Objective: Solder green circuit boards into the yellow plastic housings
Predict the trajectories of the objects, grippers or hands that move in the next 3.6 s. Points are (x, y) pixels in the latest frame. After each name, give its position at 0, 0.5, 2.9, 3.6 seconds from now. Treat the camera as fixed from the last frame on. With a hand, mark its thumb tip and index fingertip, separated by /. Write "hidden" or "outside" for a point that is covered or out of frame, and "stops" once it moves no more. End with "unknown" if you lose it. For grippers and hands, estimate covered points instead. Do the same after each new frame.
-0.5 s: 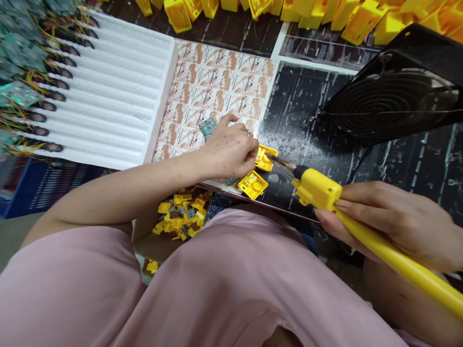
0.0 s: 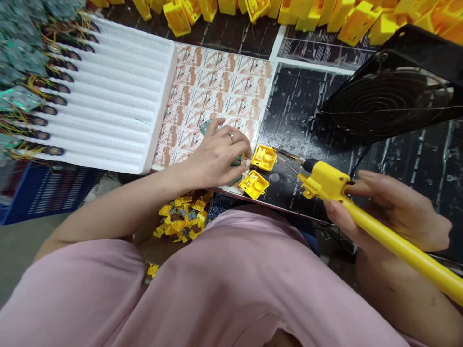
yellow soldering gun: (328, 183) hidden (386, 134) (306, 85)
green circuit board with wires: (205, 127) (206, 126) (233, 158) (233, 158)
left hand: (247, 161)/(247, 159) (252, 148)/(253, 151) (258, 96)/(265, 84) (247, 123)/(255, 102)

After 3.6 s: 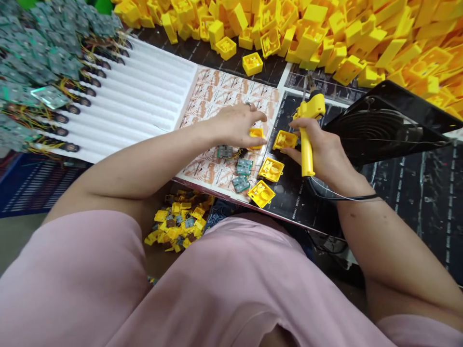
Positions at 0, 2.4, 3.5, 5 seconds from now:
yellow soldering gun: (310, 113) (305, 189) hidden hidden
yellow plastic housing: (286, 142) (259, 163) stops
yellow plastic housing: (255, 138) (262, 127) stops
left hand: (256, 138)/(263, 121) (245, 160)/(242, 162) (246, 160)/(240, 164) (251, 154)/(249, 159)
right hand: (282, 148)/(288, 128) (305, 201)/(320, 188) unknown

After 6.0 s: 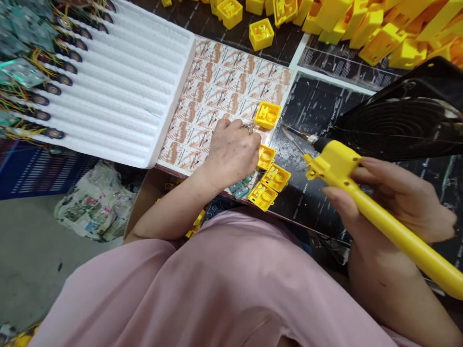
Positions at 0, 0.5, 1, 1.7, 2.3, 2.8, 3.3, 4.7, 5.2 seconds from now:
yellow soldering gun: (311, 130) (312, 80) (295, 107) (302, 115) (296, 113) (365, 142) (332, 173) (338, 170) (344, 174)
yellow plastic housing: (267, 116) (267, 116) (267, 138) (270, 144) stops
green circuit board with wires: hidden (221, 137) (210, 127) (213, 144) (204, 138) hidden hidden hidden hidden
left hand: (254, 145)/(253, 151) (213, 113)/(219, 115) (215, 135)/(219, 127) (214, 148)/(224, 146) (217, 143)/(218, 146) (257, 136)/(258, 139) (257, 138)/(256, 140) (249, 133)/(265, 116) (254, 134)/(251, 134)

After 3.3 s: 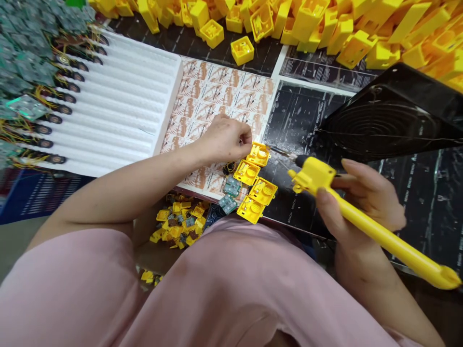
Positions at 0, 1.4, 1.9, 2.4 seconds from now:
yellow soldering gun: (315, 177) (321, 174) (327, 176) (322, 181)
left hand: (246, 146)/(245, 149) (237, 143)/(252, 125) (242, 143)/(241, 142) (248, 150)/(247, 154)
right hand: (312, 215)/(337, 162) (311, 185)/(358, 159) (323, 187)/(350, 168) (321, 193)/(345, 171)

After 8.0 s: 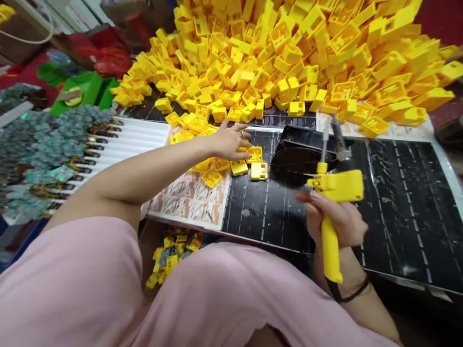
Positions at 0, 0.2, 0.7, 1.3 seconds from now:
yellow soldering gun: (336, 188) (293, 182) (265, 156) (266, 193)
bunch of yellow plastic housings: (235, 156) (226, 152) (207, 151) (205, 158)
yellow plastic housing: (239, 167) (240, 167) (241, 166) (233, 201)
yellow plastic housing: (259, 172) (259, 172) (264, 161) (262, 199)
left hand: (248, 158)/(249, 151) (236, 171)/(240, 161) (240, 179)/(244, 162) (234, 212)/(231, 186)
right hand: (299, 204)/(298, 193) (276, 201)/(268, 193) (250, 185)/(253, 171) (254, 223)/(252, 205)

